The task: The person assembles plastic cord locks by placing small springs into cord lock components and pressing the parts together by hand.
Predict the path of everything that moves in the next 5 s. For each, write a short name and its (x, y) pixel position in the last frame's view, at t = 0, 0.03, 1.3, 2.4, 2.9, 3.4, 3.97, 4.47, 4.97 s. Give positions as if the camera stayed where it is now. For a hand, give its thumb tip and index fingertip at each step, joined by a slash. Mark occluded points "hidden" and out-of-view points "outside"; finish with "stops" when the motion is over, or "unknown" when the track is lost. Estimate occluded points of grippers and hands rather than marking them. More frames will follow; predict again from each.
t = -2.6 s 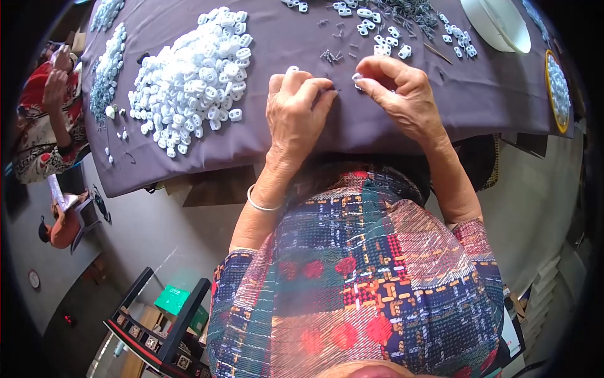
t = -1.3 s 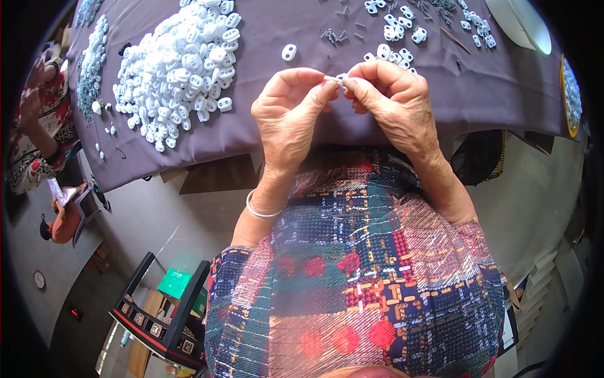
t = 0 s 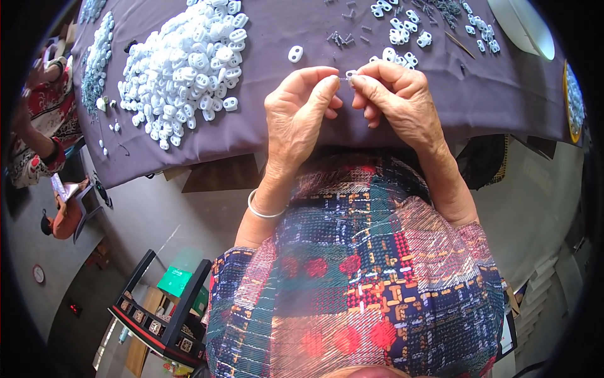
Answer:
white oval cord lock housing: (295, 54) (295, 54) (295, 54) (295, 54) (295, 54) (295, 54) (305, 51) (302, 69) (308, 75)
left hand: (333, 79)/(333, 74) (334, 79)/(334, 75) (338, 77)/(339, 79) (340, 77)/(342, 78) (339, 77)/(341, 80) (339, 76)/(342, 80) (301, 52)/(292, 41) (302, 74)/(300, 67) (307, 87)/(282, 84)

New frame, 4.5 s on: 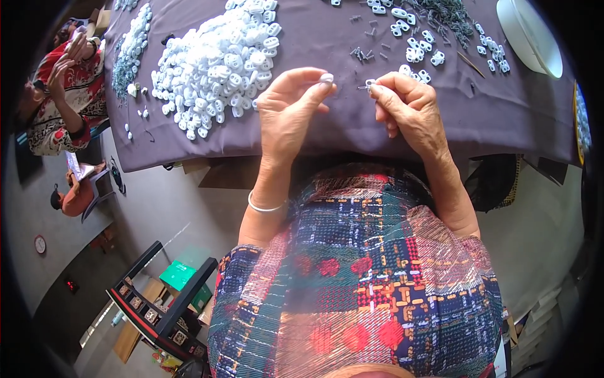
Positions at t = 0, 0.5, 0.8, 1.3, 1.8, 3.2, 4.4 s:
white cord lock plunger: (371, 84) (372, 84) (373, 84) (374, 83) (364, 88) (353, 98) (349, 101)
white oval cord lock housing: (327, 78) (332, 85) (333, 82) (328, 88) (336, 95) (339, 104) (342, 104)
small metal spring: (362, 87) (363, 87) (364, 86) (365, 86) (355, 93) (348, 102) hidden
left hand: (326, 83)/(325, 77) (330, 96)/(308, 91) (340, 87)/(327, 80) (316, 86)/(322, 79) (325, 96)/(329, 87) (331, 104)/(333, 94) (338, 103)/(339, 97)

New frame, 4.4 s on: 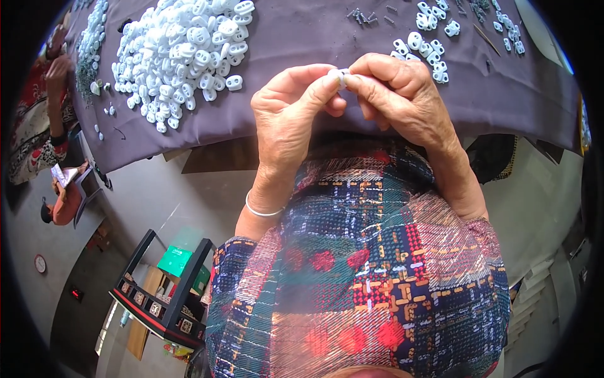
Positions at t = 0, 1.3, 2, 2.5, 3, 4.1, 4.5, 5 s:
white oval cord lock housing: (336, 78) (348, 82) (339, 83) (273, 62) hidden hidden hidden hidden
left hand: (331, 77)/(331, 69) (336, 80)/(339, 79) (328, 82)/(330, 80) (264, 61)/(257, 52) (225, 24)/(223, 18) (383, 7)/outside (391, 32)/(389, 21) (371, 19)/(367, 6)
right hand: (348, 77)/(346, 83) (351, 94)/(360, 86) (341, 96)/(350, 93) (415, 37)/(416, 24) (427, 9)/(427, 0) outside (413, 27)/(409, 11) (415, 8)/outside

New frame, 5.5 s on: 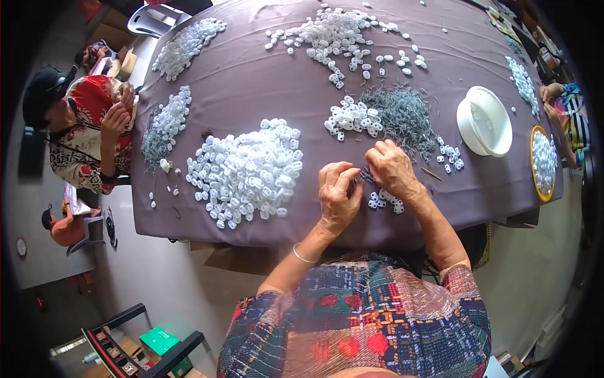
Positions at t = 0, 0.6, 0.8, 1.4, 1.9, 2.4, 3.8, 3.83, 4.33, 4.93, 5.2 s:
left hand: (357, 180)/(356, 172) (350, 177)/(349, 169) (352, 176)/(353, 170) (333, 169)/(335, 161) (334, 169)/(337, 163) (343, 172)/(344, 166) (346, 164)/(348, 157) (345, 169)/(347, 161) (346, 171)/(347, 165) (340, 170)/(341, 164) (338, 168)/(337, 160)
right hand: (371, 161)/(372, 159) (364, 172)/(366, 167) (370, 185)/(371, 181) (403, 171)/(403, 164) (358, 184)/(354, 178) (381, 145)/(378, 135) (378, 147)/(372, 137) (372, 153)/(366, 145) (363, 170)/(361, 163) (380, 170)/(377, 161) (396, 167)/(394, 161)

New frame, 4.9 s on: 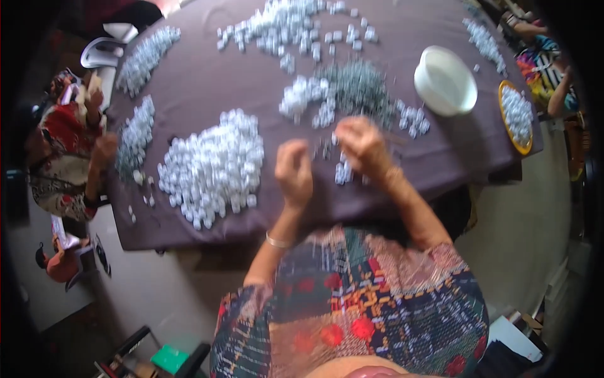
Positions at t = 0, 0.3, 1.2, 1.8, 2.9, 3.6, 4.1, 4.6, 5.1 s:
left hand: (303, 152)/(303, 146) (300, 150)/(298, 143) (311, 151)/(309, 147) (293, 147)/(291, 141) (302, 154)/(302, 147) (306, 154)/(305, 148) (310, 155)/(309, 149) (311, 151)/(309, 146) (329, 172)/(328, 164)
right hand: (343, 145)/(338, 136) (358, 140)/(356, 133) (328, 147)/(331, 146) (350, 131)/(347, 125) (361, 157)/(355, 148) (350, 160)/(350, 151) (347, 155)/(343, 144) (339, 158)/(336, 150) (342, 169)/(336, 158)

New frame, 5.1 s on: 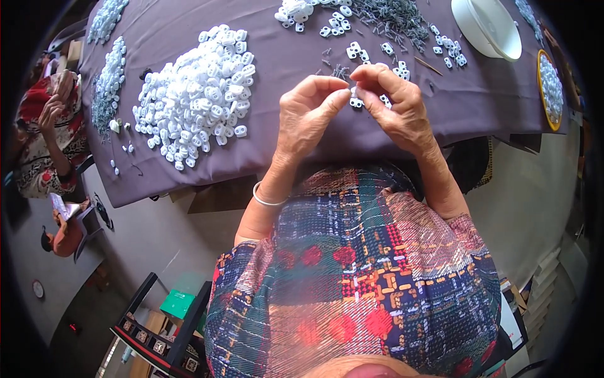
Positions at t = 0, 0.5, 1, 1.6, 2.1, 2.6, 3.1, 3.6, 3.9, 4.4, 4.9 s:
white cord lock plunger: (354, 91) (343, 99) (356, 88) (346, 90) (348, 100) (343, 105) (346, 98) (345, 99) (342, 101) (347, 100) (393, 95)
left hand: (344, 93)/(342, 84) (338, 102)/(338, 101) (309, 78)/(303, 70) (330, 95)/(323, 85) (337, 105)/(331, 93) (335, 110)/(329, 95) (328, 102)/(334, 101) (336, 102)/(340, 101) (336, 104)/(337, 105) (339, 104)/(336, 98) (300, 22)/(287, 10)
right hand: (361, 91)/(354, 76) (345, 105)/(342, 99) (359, 88)/(360, 86) (351, 92)/(348, 91) (353, 102)/(351, 98) (348, 107)/(347, 104) (350, 99)/(347, 103) (347, 100)/(344, 101) (343, 102)/(341, 105) (351, 100)/(349, 102) (394, 91)/(391, 92)

